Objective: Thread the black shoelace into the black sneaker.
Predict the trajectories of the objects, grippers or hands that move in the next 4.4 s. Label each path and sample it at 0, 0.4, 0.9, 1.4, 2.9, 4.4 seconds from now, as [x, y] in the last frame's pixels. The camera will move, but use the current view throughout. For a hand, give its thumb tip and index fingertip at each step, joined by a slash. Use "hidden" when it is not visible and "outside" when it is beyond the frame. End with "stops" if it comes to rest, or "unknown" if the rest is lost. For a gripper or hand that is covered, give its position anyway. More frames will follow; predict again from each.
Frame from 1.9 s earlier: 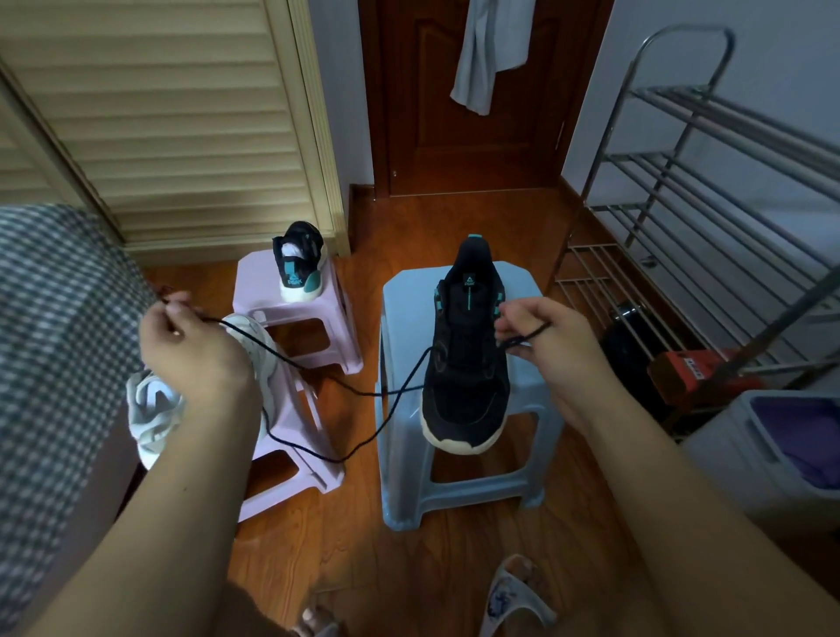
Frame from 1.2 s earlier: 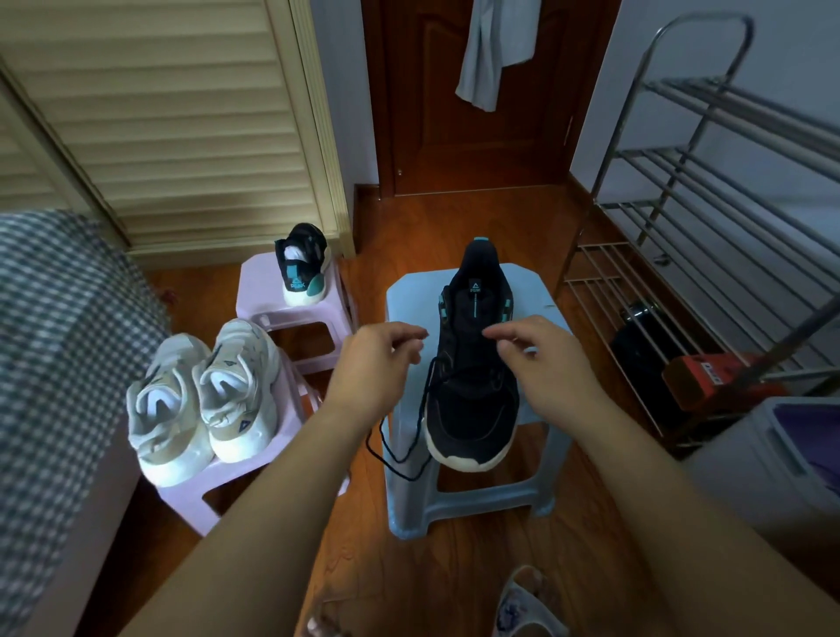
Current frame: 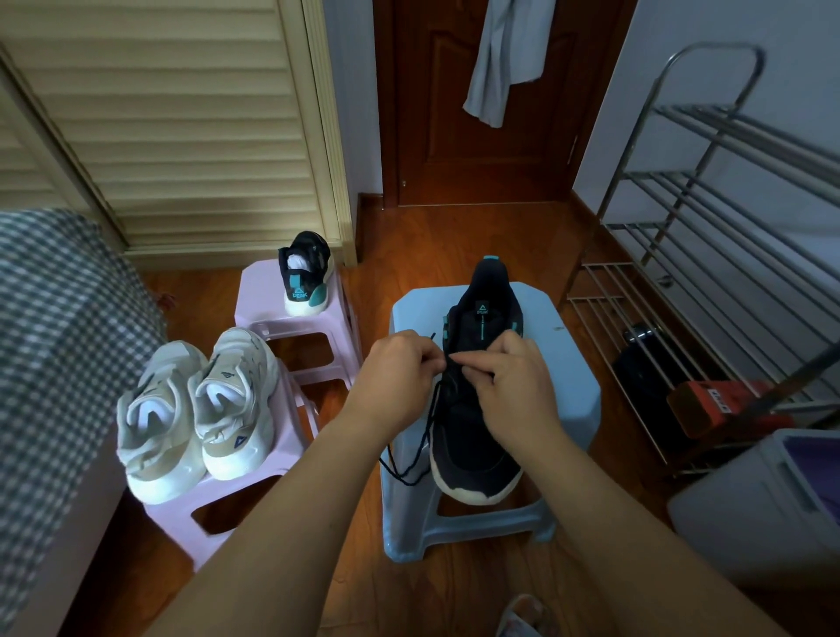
black sneaker with teal accents: [472, 391] [471, 390] [548, 381] [501, 395] stops
black shoelace: [428, 423] [433, 417] [496, 375] [456, 439] [454, 401] [450, 409]
left hand: [438, 354]/[442, 361] [448, 353]/[446, 363] [461, 359]/[468, 344] [502, 389]/[493, 343] [495, 416]/[483, 351] [441, 383]/[457, 384]
right hand: [461, 362]/[451, 346] [458, 358]/[455, 356] [628, 327]/[602, 321] [518, 332]/[508, 337] [505, 364]/[498, 362] [514, 398]/[536, 394]

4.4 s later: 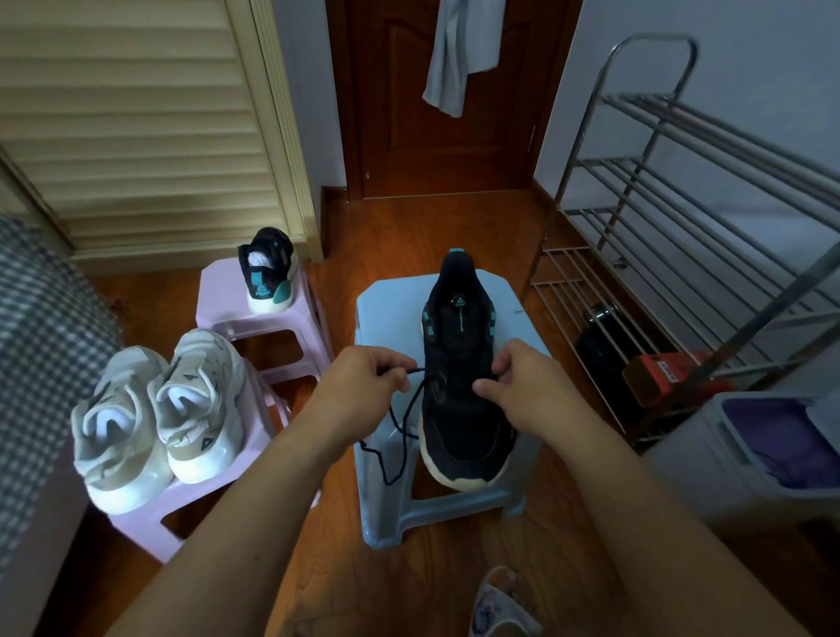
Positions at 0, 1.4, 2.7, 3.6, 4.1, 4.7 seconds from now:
black shoelace: [412, 394] [408, 432] [456, 359] [468, 364] [479, 358] [492, 362]
left hand: [402, 370]/[418, 371] [446, 350]/[438, 360] [444, 349]/[444, 348] [451, 364]/[460, 350] [426, 341]/[454, 350] [462, 369]/[477, 334]
right hand: [473, 380]/[493, 375] [480, 344]/[472, 341] [474, 357]/[468, 344] [496, 338]/[513, 333] [672, 360]/[678, 374] [505, 338]/[499, 350]

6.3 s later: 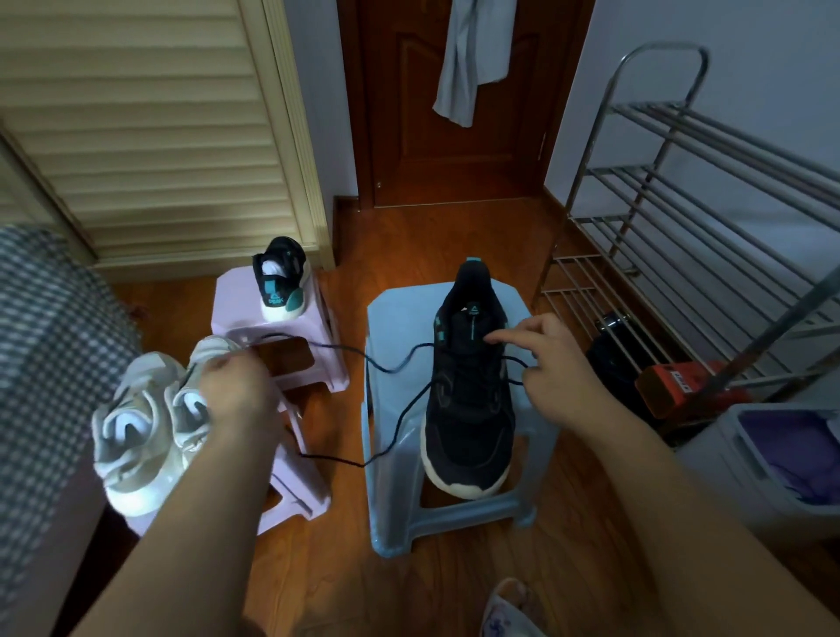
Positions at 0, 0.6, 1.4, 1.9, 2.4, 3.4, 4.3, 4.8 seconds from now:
black sneaker with teal accents: [469, 389] [470, 388] [444, 382] [444, 382] [444, 382] [450, 384] stops
black shoelace: [394, 368] [419, 338] [372, 362] [333, 411] [409, 433] [414, 404] [439, 362] [438, 346]
left hand: [257, 347]/[254, 348] [377, 330]/[380, 334] [336, 331]/[347, 314] [222, 366]/[222, 358] [410, 397]/[395, 394] [416, 350]/[423, 356] [427, 344]/[439, 351] [428, 331]/[432, 341]
right hand: [538, 371]/[487, 335] [523, 374]/[485, 333] [405, 380]/[393, 372] [411, 432]/[412, 440] [457, 340]/[437, 369] [465, 316]/[450, 296] [455, 334]/[440, 304] [451, 339]/[434, 306]

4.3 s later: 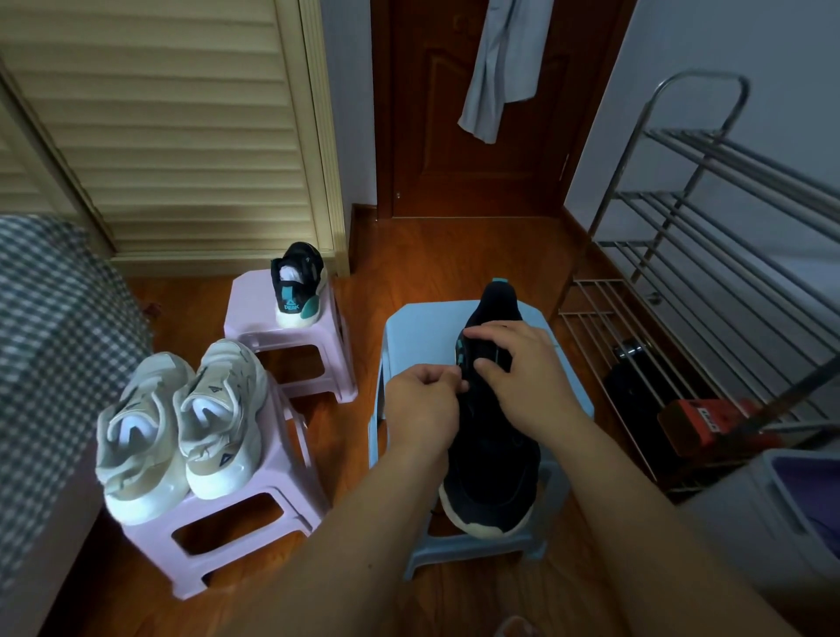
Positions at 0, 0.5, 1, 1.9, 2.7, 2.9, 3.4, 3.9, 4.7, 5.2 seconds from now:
black sneaker with teal accents: [490, 418] [487, 419] [480, 418] [485, 419] [486, 418] [488, 418] [508, 424] [521, 424] [503, 419] [498, 421]
black shoelace: [466, 387] [465, 371] [469, 355] [532, 350] [546, 319] [554, 341] [557, 392] [540, 394] [530, 402] [522, 386]
left hand: [453, 368]/[467, 376] [455, 354]/[459, 364] [462, 351]/[466, 347] [471, 362]/[454, 360] [482, 400]/[448, 382] [476, 398]/[444, 376] [497, 368]/[511, 337] [516, 380]/[516, 364] [485, 385]/[461, 384] [487, 389]/[464, 386]
right hand: [483, 358]/[468, 326] [479, 364]/[462, 328] [480, 349]/[457, 326] [620, 265]/[612, 266] [600, 300]/[591, 308] [618, 340]/[607, 357] [616, 393]/[608, 378] [550, 363]/[545, 367] [533, 368]/[528, 371] [527, 375]/[521, 372]

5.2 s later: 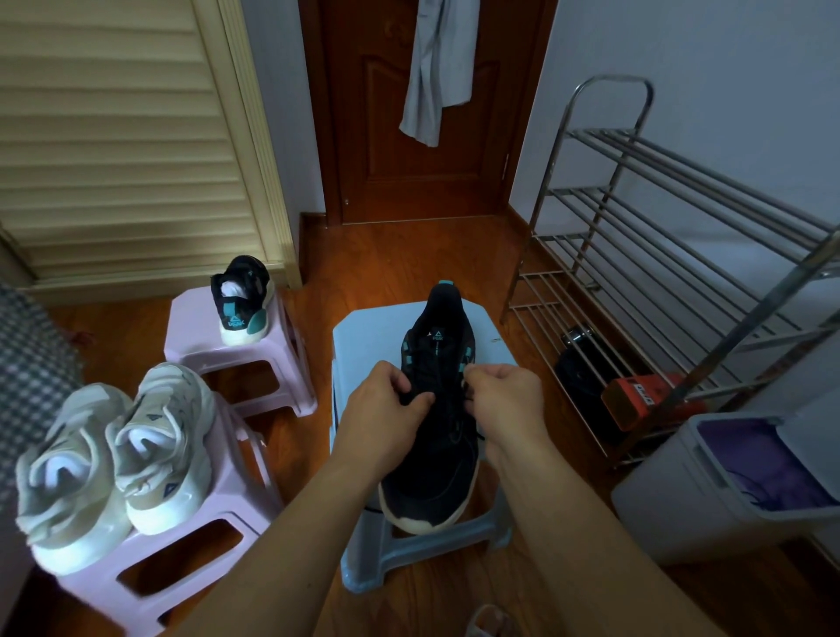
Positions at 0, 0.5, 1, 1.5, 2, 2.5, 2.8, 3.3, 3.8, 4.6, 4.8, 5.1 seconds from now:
black shoelace: [463, 381] [464, 365] [525, 307] [483, 332] [478, 338] [330, 458] [367, 411] [336, 497] [380, 451] [290, 434] [227, 442] [210, 496]
left hand: [429, 387]/[406, 387] [428, 389]/[408, 388] [428, 390]/[402, 392] [429, 390]/[403, 392] [411, 377]/[405, 388] [310, 356]/[321, 330] [175, 391]/[174, 342] [276, 359]/[295, 370] [406, 442]/[392, 437] [251, 419]/[259, 472] [72, 445]/[108, 480] outside/[25, 605]
right hand: [467, 369]/[461, 368] [467, 341]/[473, 335] [669, 191]/[656, 181] [495, 308]/[497, 325] [515, 279]/[536, 275] [335, 491]/[333, 418] [509, 365]/[495, 347] [368, 514]/[322, 461] [456, 410]/[418, 406] [435, 416]/[419, 395] [437, 419]/[424, 394] [226, 530]/[200, 481]

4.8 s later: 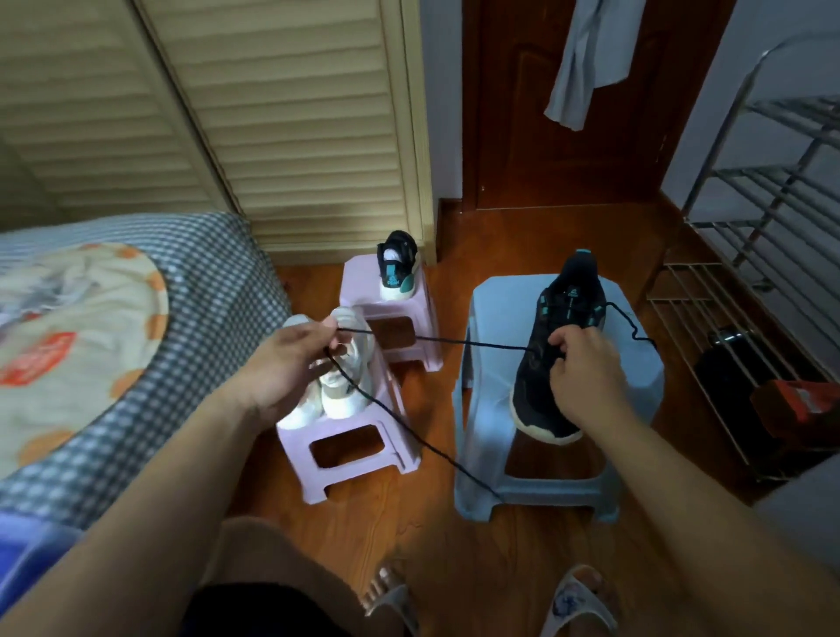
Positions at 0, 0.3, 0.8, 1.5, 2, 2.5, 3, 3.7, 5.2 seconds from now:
black sneaker with teal accents: [556, 355] [562, 353] [562, 353] [562, 353] [562, 353] [562, 353] [562, 353] [562, 353] [574, 355]
black shoelace: [413, 338] [404, 367] [383, 383] [485, 419] [574, 325] [563, 354] [566, 319] [610, 364] [593, 342]
left hand: [335, 320]/[349, 345] [310, 364]/[312, 400] [152, 425]/[159, 434] [434, 342]/[446, 329] [562, 336]/[556, 346] [507, 333]/[517, 330] [562, 312]/[566, 329] [525, 339]/[531, 351] [574, 336]/[583, 327]
right hand: [561, 359]/[552, 338] [407, 395]/[393, 362] [456, 376]/[453, 390] [622, 349]/[611, 340] [594, 313]/[575, 317] [631, 344]/[622, 348] [574, 322]/[571, 286] [795, 397]/[802, 412] [590, 346]/[585, 347]

